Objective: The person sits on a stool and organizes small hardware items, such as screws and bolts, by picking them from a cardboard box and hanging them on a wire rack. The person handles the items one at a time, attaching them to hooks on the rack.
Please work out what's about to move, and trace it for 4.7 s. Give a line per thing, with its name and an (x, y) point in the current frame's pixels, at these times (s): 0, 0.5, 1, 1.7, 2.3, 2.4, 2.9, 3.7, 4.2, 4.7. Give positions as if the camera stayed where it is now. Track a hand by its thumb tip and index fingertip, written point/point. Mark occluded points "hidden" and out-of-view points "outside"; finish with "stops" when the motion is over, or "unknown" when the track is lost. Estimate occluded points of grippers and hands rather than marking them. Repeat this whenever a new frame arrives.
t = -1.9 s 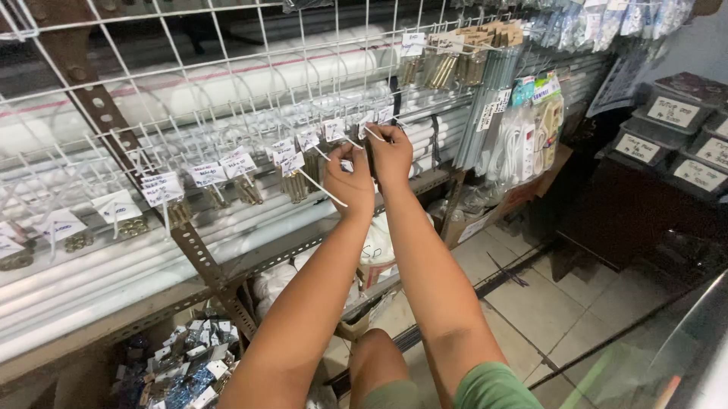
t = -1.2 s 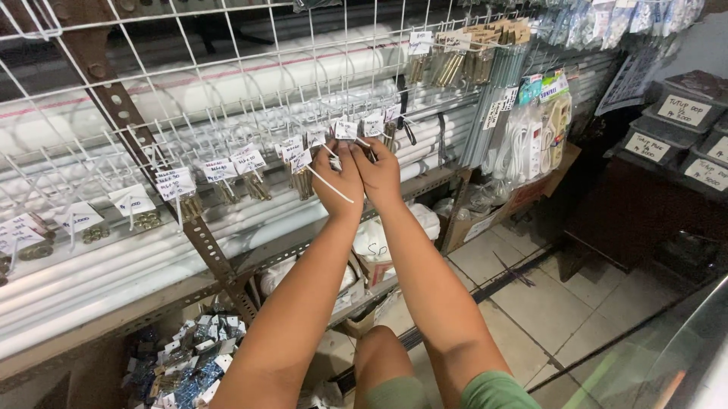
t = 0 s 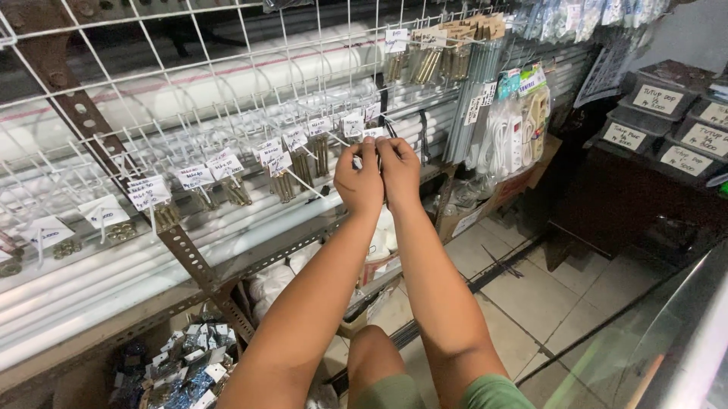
bolt packet with white label: (375, 145) (375, 147) (376, 143) (353, 127) (344, 136) stops
bolt packet with white label: (320, 143) (320, 143) (320, 143) (320, 143) (320, 143) (320, 143) (310, 142) (322, 143) (338, 155) (372, 152)
bunch of small hardware packets: (356, 164) (356, 165) (357, 165) (337, 150) (326, 176) (319, 179) (321, 169) (320, 166) (327, 173) (356, 167)
left hand: (370, 143)/(370, 151) (365, 141)/(368, 149) (366, 140)/(368, 146) (346, 128)/(342, 141) (325, 154)/(331, 162) (321, 161)/(316, 158) (327, 153)/(308, 146) (329, 145)/(323, 143) (332, 150)/(333, 150) (367, 144)/(368, 151)
right hand: (381, 140)/(378, 148) (382, 142)/(380, 151) (380, 136)/(377, 145) (355, 128)/(362, 133) (371, 148)/(372, 155) (366, 156)/(367, 159) (340, 150)/(357, 136) (341, 135)/(346, 125) (382, 151)/(379, 141) (382, 142)/(380, 147)

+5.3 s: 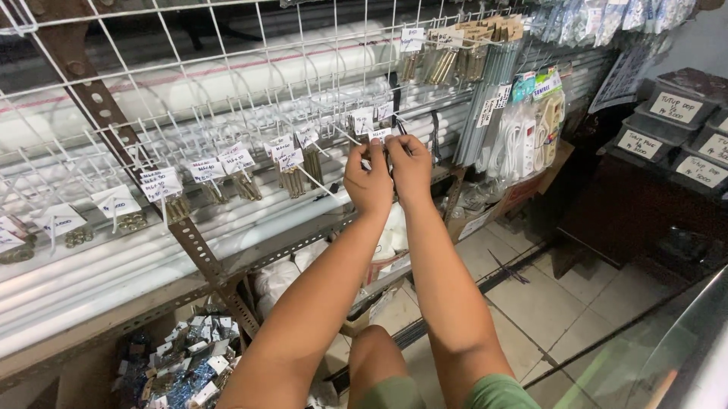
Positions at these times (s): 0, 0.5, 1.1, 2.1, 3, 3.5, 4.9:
bolt packet with white label: (382, 148) (368, 140) (369, 142) (365, 134) stops
bolt packet with white label: (309, 152) (309, 152) (309, 152) (309, 152) (309, 152) (306, 148) (362, 156)
bunch of small hardware packets: (365, 165) (346, 161) (361, 175) (355, 163) (330, 216) (307, 195) (338, 170)
left hand: (369, 141)/(377, 150) (365, 139)/(352, 149) (379, 163)/(357, 159) (369, 151)/(353, 139) (352, 205)/(325, 187) (318, 180)/(304, 172) (351, 149)/(352, 156)
right hand: (390, 138)/(388, 146) (376, 128)/(380, 133) (387, 141)/(381, 144) (368, 135)/(379, 117) (364, 172)/(366, 163) (310, 149)/(316, 147) (368, 150)/(365, 151)

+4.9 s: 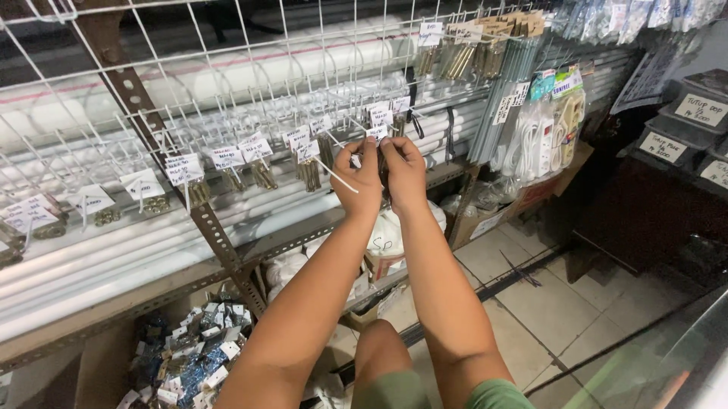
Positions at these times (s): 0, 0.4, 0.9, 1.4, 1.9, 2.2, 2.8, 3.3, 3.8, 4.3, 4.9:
bolt packet with white label: (380, 148) (376, 145) (360, 133) (353, 130) stops
bolt packet with white label: (323, 137) (323, 137) (323, 137) (320, 138) (349, 159) (377, 159) (377, 150) (372, 140) (380, 134) stops
short bolt packet with white label: (309, 166) (309, 166) (309, 166) (309, 166) (309, 166) (309, 166) (309, 166) (309, 166) (309, 166) (305, 169) (356, 198)
bunch of small hardware packets: (355, 161) (354, 159) (340, 182) (318, 179) (337, 194) (355, 181) (352, 161) (348, 157) (323, 179) (296, 202) (333, 211)
left hand: (369, 140)/(369, 148) (366, 139)/(365, 144) (349, 164)/(331, 150) (325, 162)/(310, 153) (349, 173)/(339, 165) (371, 161)/(362, 156) (366, 139)/(363, 142) (356, 139)/(360, 132) (352, 158)/(346, 142) (301, 183)/(283, 165) (351, 191)/(347, 190)
right hand: (385, 142)/(383, 143) (382, 140)/(379, 142) (358, 136)/(372, 138) (328, 145)/(331, 136) (355, 162)/(354, 151) (381, 146)/(377, 151) (381, 137)/(377, 140) (368, 146)/(368, 139) (362, 155)/(359, 135) (319, 169)/(319, 165) (366, 185)/(369, 189)

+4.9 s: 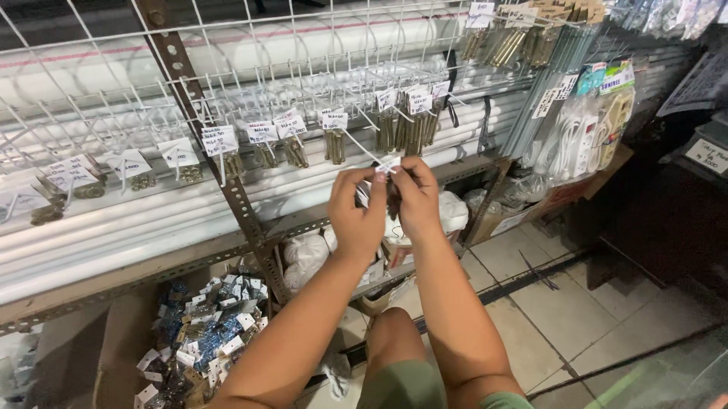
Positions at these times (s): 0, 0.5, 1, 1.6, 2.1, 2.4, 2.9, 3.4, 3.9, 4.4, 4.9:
short bolt packet with white label: (391, 182) (406, 159) (378, 147) (360, 119) (354, 121) (354, 121) (354, 121) (354, 121) (354, 121) (354, 121) hidden
short bolt packet with white label: (334, 135) (334, 135) (334, 135) (334, 135) (334, 130) (341, 141) (392, 189) (412, 166) (378, 145) (377, 144) (354, 124)
bunch of small hardware packets: (363, 194) (380, 181) (355, 163) (332, 180) (323, 160) (320, 158) (363, 205) (387, 205) (350, 162) (353, 161) (331, 168)
left hand: (383, 175)/(379, 174) (400, 159)/(393, 159) (369, 137)/(369, 140) (343, 159)/(334, 151) (336, 138)/(325, 130) (331, 137)/(330, 134) (382, 186)/(379, 183) (410, 181)/(407, 178) (367, 137)/(367, 135) (372, 137)/(367, 142) (343, 145)/(334, 148)
right hand: (396, 170)/(399, 174) (408, 149)/(407, 151) (383, 138)/(383, 145) (361, 121)/(375, 122) (344, 140)/(345, 131) (346, 136)/(351, 121) (390, 178)/(390, 175) (420, 148)/(420, 150) (382, 130)/(382, 130) (385, 130)/(382, 129) (356, 115)/(367, 118)

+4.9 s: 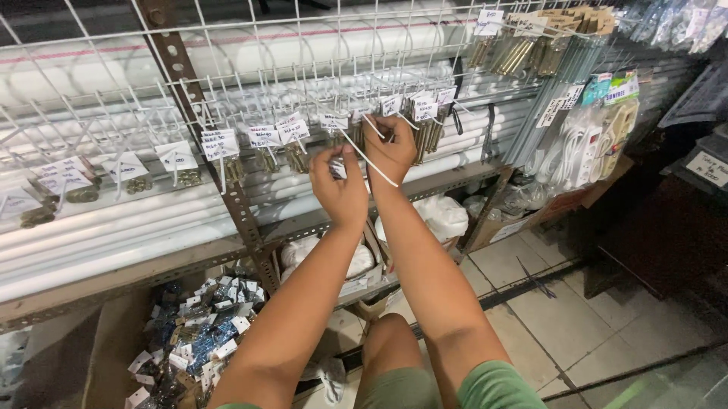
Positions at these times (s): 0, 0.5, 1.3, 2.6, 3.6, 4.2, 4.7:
short bolt packet with white label: (334, 131) (335, 133) (427, 202) (365, 119) hidden hidden (353, 126)
brass bolt packet with price label: hidden hidden hidden hidden (310, 358) (260, 368) (279, 337)
bunch of small hardware packets: (338, 169) (325, 162) (402, 223) (341, 147) (292, 401) outside (241, 393)
left hand: (351, 147)/(342, 149) (335, 140)/(321, 131) (425, 205)/(418, 199) (364, 124)/(349, 135) (311, 392)/(312, 387) (263, 404)/(258, 402) (259, 381)/(260, 372)
right hand: (364, 116)/(376, 120) (343, 138)/(348, 125) (427, 184)/(429, 186) (369, 117)/(381, 124) (308, 330)/(294, 325) (283, 361)/(275, 360) (293, 322)/(294, 320)

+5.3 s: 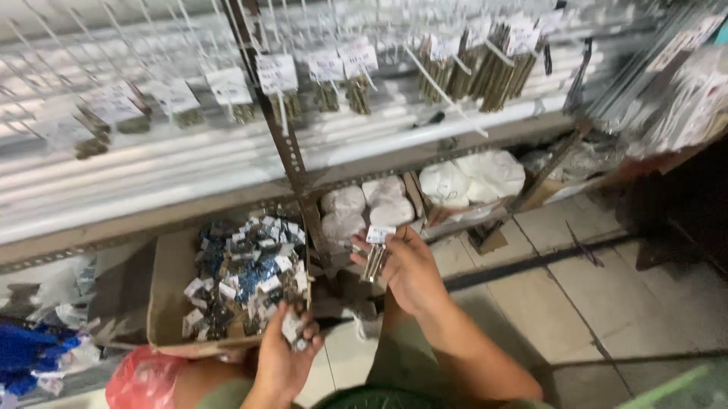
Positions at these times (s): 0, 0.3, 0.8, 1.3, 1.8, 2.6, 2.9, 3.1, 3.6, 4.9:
brass bolt packet with price label: (375, 252) (381, 255) (379, 258) (341, 294) (342, 294) (352, 282) (453, 192) (456, 196) (451, 211) (453, 72)
bunch of small hardware packets: (295, 329) (299, 323) (285, 322) (302, 311) (311, 313) (315, 304) (330, 289) (328, 293) (320, 301) (428, 113)
left hand: (282, 306)/(294, 311) (285, 300)/(308, 296) (300, 310)/(294, 320) (327, 306)/(325, 293) (340, 303)/(336, 294) (341, 295)/(339, 285) (355, 283)/(357, 274) (352, 285)/(356, 280) (343, 295)/(345, 289) (451, 104)/(433, 91)
right hand: (390, 242)/(393, 242) (396, 244)/(400, 244) (389, 245)/(387, 243) (350, 290)/(355, 286) (350, 291)/(355, 289) (362, 280)/(362, 276) (467, 180)/(475, 179) (475, 184)/(482, 188) (470, 197)/(472, 199) (459, 58)/(463, 59)

